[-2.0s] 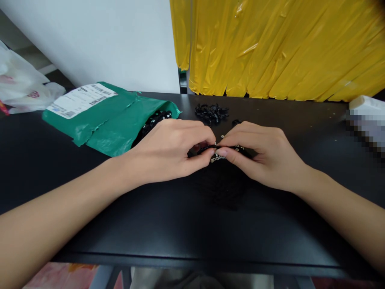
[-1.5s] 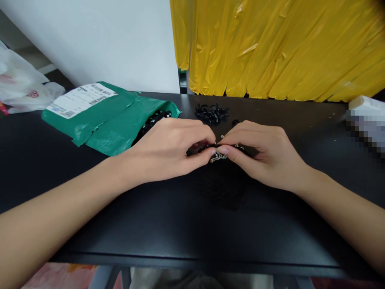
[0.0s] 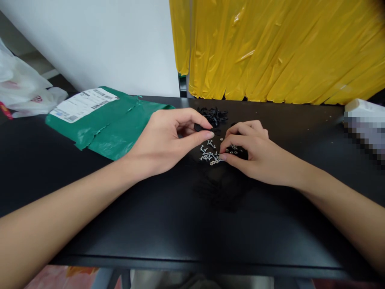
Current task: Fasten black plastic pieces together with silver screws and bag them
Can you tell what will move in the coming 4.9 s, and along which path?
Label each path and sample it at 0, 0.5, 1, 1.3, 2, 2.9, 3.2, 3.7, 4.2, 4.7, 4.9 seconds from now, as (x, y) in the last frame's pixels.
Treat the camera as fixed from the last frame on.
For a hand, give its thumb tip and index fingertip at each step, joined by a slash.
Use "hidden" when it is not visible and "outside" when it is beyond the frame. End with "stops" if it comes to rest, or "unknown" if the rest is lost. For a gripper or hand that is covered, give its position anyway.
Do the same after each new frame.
black plastic piece: (202, 128) (205, 128) (203, 126) (203, 126) (204, 128) (213, 141) (213, 144) (215, 151) (216, 148) (213, 139) (210, 140)
black plastic piece: hidden hidden hidden hidden hidden (245, 130) (233, 138) (222, 150) (220, 149) (221, 144) (219, 145)
left hand: (209, 134)/(209, 132) (207, 133)/(209, 130) (209, 133)/(211, 131) (208, 133)/(211, 132) (209, 135)/(212, 133) (215, 146)/(215, 141) (217, 150)/(215, 144) (215, 154)/(216, 151) (221, 157)/(223, 148) (219, 153)/(220, 142) (218, 153)/(219, 142)
right hand: (221, 156)/(220, 157) (224, 150)/(222, 151) (233, 156)/(235, 157) (233, 162)/(235, 159) (236, 147)/(238, 149) (240, 128)/(234, 135) (231, 140)/(222, 139) (216, 160)/(222, 151) (217, 158)/(223, 150) (215, 154)/(227, 166) (215, 154)/(228, 166)

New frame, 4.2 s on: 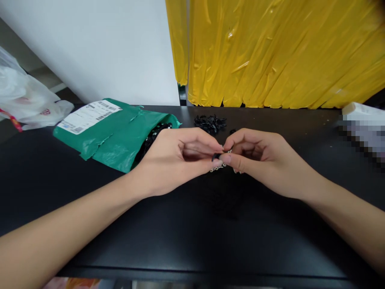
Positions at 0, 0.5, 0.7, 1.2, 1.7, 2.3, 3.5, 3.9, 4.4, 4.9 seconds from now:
black plastic piece: (215, 157) (212, 147) (210, 149) (207, 143) (209, 144) (206, 144) (218, 150) (224, 155) (221, 155) (218, 142)
black plastic piece: (220, 157) (221, 152) (219, 153) (219, 150) (224, 152) (222, 150) (229, 154) (231, 159) (229, 158) (224, 144)
left hand: (221, 165)/(222, 156) (219, 160)/(220, 150) (218, 160)/(219, 151) (219, 155)/(215, 145) (228, 156)/(216, 146) (223, 153)/(209, 147) (213, 122)/(229, 147) (228, 161)/(225, 162) (231, 170)/(220, 169) (238, 151)/(227, 146)
right hand: (217, 166)/(223, 158) (215, 162)/(228, 173) (215, 162)/(229, 173) (217, 159)/(235, 172) (222, 160)/(237, 173) (221, 160)/(228, 164) (229, 159)/(242, 179) (223, 169)/(235, 180) (226, 169)/(232, 178) (223, 157)/(218, 165)

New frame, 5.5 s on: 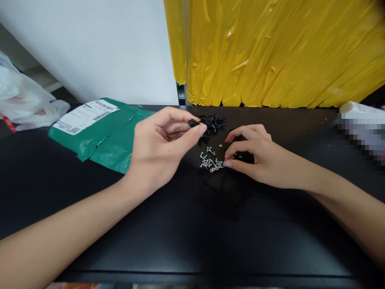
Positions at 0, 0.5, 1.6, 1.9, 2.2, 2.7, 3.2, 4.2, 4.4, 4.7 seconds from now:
black plastic piece: (195, 124) (208, 132) (211, 141) (219, 151) (219, 150) (222, 151) (221, 158) (230, 166) (230, 175) (223, 163)
black plastic piece: (199, 126) (211, 133) (213, 142) (221, 152) (221, 151) (224, 151) (224, 158) (233, 166) (232, 175) (225, 163)
left hand: (206, 131)/(199, 125) (212, 139)/(216, 125) (221, 150)/(216, 139) (224, 160)/(220, 153) (226, 163)/(217, 154) (225, 161)/(222, 160) (225, 164)/(234, 162) (238, 166)/(240, 169) (239, 178)/(243, 181) (226, 165)/(227, 170)
right hand: (225, 162)/(226, 164) (227, 162)/(225, 167) (226, 143)/(224, 140) (224, 150)/(221, 149) (223, 153)/(222, 150) (222, 157)/(221, 148) (221, 168)/(229, 161) (233, 167)/(219, 165) (234, 166)/(219, 166) (232, 158)/(220, 151)

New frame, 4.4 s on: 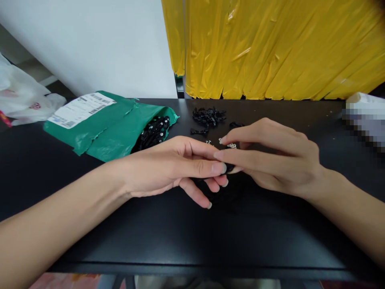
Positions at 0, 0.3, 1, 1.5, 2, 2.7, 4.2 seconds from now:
black plastic piece: (228, 168) (221, 156) (210, 135) (212, 140) (212, 141) (213, 144) (221, 163)
black plastic piece: (230, 168) (223, 156) (212, 137) (214, 141) (214, 142) (215, 145) (222, 163)
left hand: (237, 170)/(241, 174) (224, 158)/(225, 164) (219, 143)/(211, 140) (222, 152)/(216, 144) (220, 155)/(212, 143) (221, 159)/(218, 150) (225, 169)/(224, 167)
right hand: (233, 159)/(217, 159) (230, 152)/(218, 144) (225, 145)/(208, 150) (219, 149)/(213, 153) (225, 142)/(219, 149) (217, 153)/(217, 155) (226, 167)/(221, 168)

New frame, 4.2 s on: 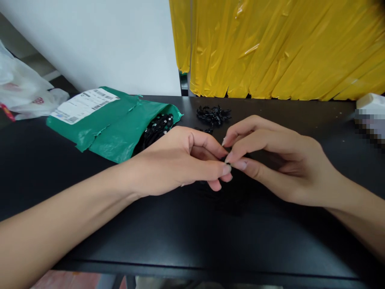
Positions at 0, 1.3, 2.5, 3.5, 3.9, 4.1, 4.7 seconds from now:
black plastic piece: (228, 163) (228, 161) (229, 161) (234, 162) (238, 162) (242, 159) (236, 152)
black plastic piece: (229, 164) (230, 163) (231, 162) (236, 163) (239, 163) (243, 160) (238, 153)
left hand: (231, 169)/(231, 168) (237, 171)/(237, 167) (235, 172)/(236, 166) (241, 167)/(239, 166) (241, 165)/(241, 169) (253, 168)/(240, 172) (245, 163)/(235, 157)
right hand: (234, 168)/(229, 169) (234, 168)/(229, 167) (234, 173)/(234, 166) (235, 166)/(229, 160) (241, 167)/(232, 157) (244, 164)/(231, 156) (238, 158)/(229, 149)

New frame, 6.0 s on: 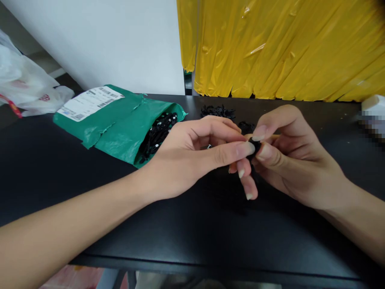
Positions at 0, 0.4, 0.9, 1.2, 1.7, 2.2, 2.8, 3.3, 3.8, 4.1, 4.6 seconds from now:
left hand: (280, 148)/(247, 155) (270, 156)/(245, 156) (271, 154)/(243, 164) (277, 161)/(252, 164) (286, 152)/(251, 163) (276, 158)/(251, 165) (288, 159)/(259, 164) (265, 160)/(259, 158) (270, 150)/(254, 169) (276, 157)/(252, 160) (285, 174)/(263, 147)
right hand: (253, 151)/(268, 141) (254, 155)/(262, 146) (259, 155)/(266, 144) (257, 153)/(264, 145) (265, 153)/(278, 144) (261, 154)/(269, 146) (260, 147)/(274, 141) (255, 151)/(269, 147) (260, 149)/(269, 142) (257, 149)/(265, 143) (260, 148)/(270, 142)

